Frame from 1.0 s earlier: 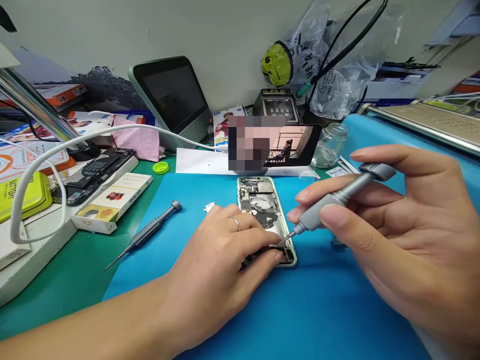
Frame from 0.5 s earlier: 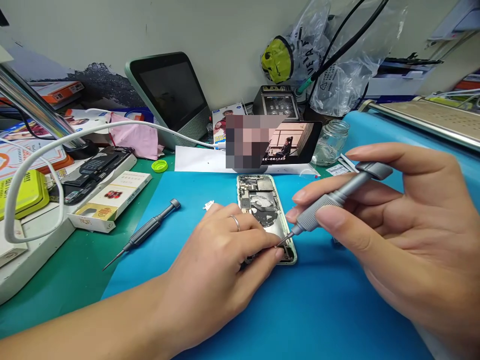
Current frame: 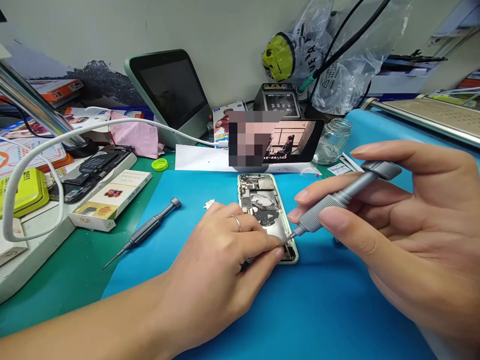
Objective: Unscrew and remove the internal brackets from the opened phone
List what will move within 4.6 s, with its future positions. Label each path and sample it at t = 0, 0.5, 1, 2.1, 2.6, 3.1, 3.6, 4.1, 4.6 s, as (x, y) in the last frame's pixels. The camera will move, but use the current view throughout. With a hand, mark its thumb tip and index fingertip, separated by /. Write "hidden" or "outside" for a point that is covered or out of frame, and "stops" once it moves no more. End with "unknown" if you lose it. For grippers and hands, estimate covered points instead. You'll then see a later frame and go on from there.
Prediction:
grey precision screwdriver: (341, 198) (344, 198) (346, 201) hidden (404, 182) (377, 220) (367, 216) (364, 218) (356, 222)
left hand: (280, 245)/(282, 260) (281, 245)/(283, 262) (280, 245)/(275, 268) (285, 261)/(276, 274) (296, 280)/(293, 268) (292, 275)/(299, 257) (286, 272)/(296, 259) (285, 267)/(297, 258) (288, 268)/(296, 266)

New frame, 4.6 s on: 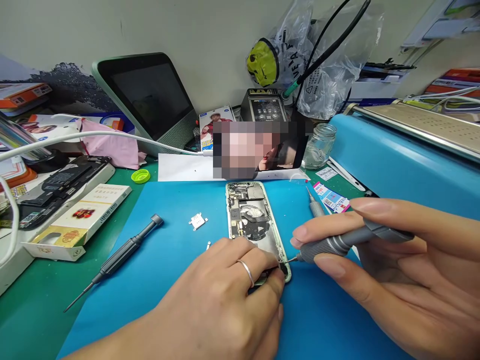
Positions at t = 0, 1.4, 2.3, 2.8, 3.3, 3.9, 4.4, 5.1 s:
grey precision screwdriver: (347, 242) (330, 244) (327, 243) (327, 245) (326, 244) (327, 245) (325, 247) (324, 250)
left hand: (279, 290)/(287, 284) (277, 286)/(285, 279) (276, 285)/(285, 278) (275, 287)/(278, 281) (276, 290)/(281, 285) (277, 288)/(284, 280) stops
right hand: (317, 245)/(337, 201) (305, 249)/(316, 205) (304, 252)/(317, 205) (306, 251)/(315, 201) (317, 252)/(320, 202) (321, 259)/(322, 209) (313, 268)/(317, 213) (321, 260)/(322, 212)

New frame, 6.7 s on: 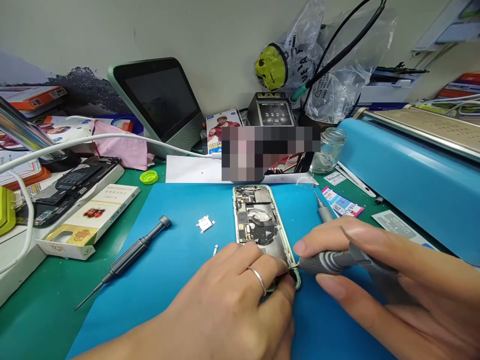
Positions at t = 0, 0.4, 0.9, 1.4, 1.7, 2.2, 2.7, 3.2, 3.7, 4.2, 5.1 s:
grey precision screwdriver: (341, 261) (341, 259) (342, 259) (345, 262) (346, 269) (355, 245) (344, 187) (335, 195) (422, 168) (375, 188) (343, 216)
left hand: (289, 298)/(297, 284) (288, 297)/(293, 289) (292, 301)/(289, 303) (292, 303)/(293, 299) (295, 303)/(297, 293) (288, 300)/(290, 301) (290, 302)/(290, 309) (295, 306)/(300, 305) (292, 307)/(308, 301) (287, 283)/(298, 272) (281, 265)/(282, 270)
right hand: (327, 270)/(343, 225) (326, 271)/(332, 224) (326, 272)/(343, 226) (328, 272)/(349, 227) (325, 277)/(338, 229) (325, 255)/(353, 190) (328, 195)/(345, 148) (322, 200)/(330, 155) (380, 179)/(443, 92) (367, 183)/(404, 121) (330, 215)/(355, 156)

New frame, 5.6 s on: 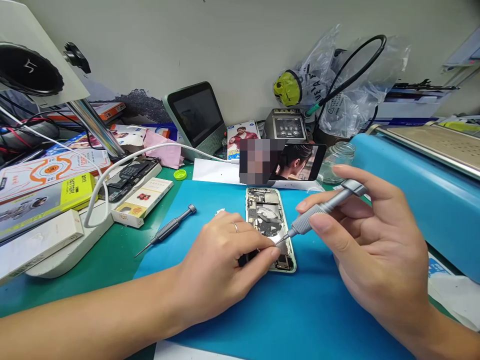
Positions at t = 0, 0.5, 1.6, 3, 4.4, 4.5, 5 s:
right hand: (311, 210)/(332, 170) (310, 213)/(334, 170) (305, 209)/(328, 172) (301, 212)/(327, 171) (301, 212)/(321, 171) (301, 213)/(322, 170) (300, 214)/(319, 173)

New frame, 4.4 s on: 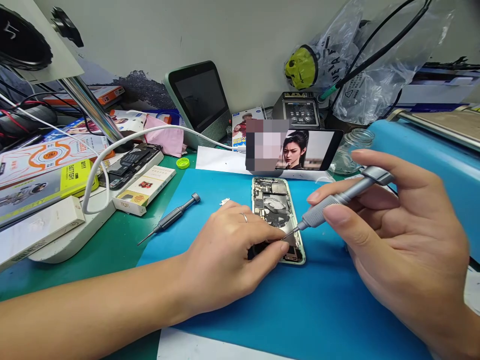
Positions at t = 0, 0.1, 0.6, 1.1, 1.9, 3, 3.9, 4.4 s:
grey precision screwdriver: (340, 200) (339, 200) (338, 201) (338, 201) (352, 197) (332, 205) (320, 215) (309, 217)
left hand: (284, 240)/(285, 248) (283, 240)/(285, 250) (284, 240)/(286, 252) (283, 240)/(285, 246) (303, 291)/(295, 268) (296, 281)/(289, 258) (277, 275)/(287, 252) (276, 269)/(286, 254)
right hand: (319, 202)/(349, 153) (318, 202)/(350, 153) (318, 203)/(346, 156) (317, 201)/(350, 154) (323, 201)/(373, 140) (311, 210)/(338, 157) (300, 223)/(320, 171) (293, 228)/(295, 184)

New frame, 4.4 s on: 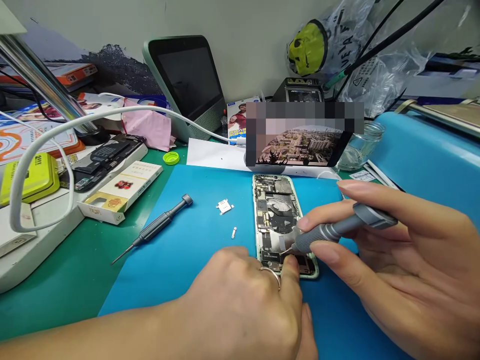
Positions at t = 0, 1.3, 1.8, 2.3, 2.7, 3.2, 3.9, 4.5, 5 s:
grey precision screwdriver: (337, 229) (327, 236) (325, 235) (327, 239) stops
left hand: (288, 288)/(295, 265) (286, 288)/(285, 296) (297, 289)/(292, 279) (296, 290)/(291, 283) (295, 290)/(289, 289) (299, 295)/(292, 283) (299, 294)/(284, 312) (292, 294)/(286, 308) (292, 291)/(287, 301)
right hand: (310, 239)/(321, 186) (305, 243)/(318, 183) (315, 239)/(320, 185) (317, 245)/(328, 219) (316, 237)/(323, 186) (329, 242)/(339, 198) (312, 254)/(335, 193) (318, 252)/(330, 197) (311, 252)/(337, 198)

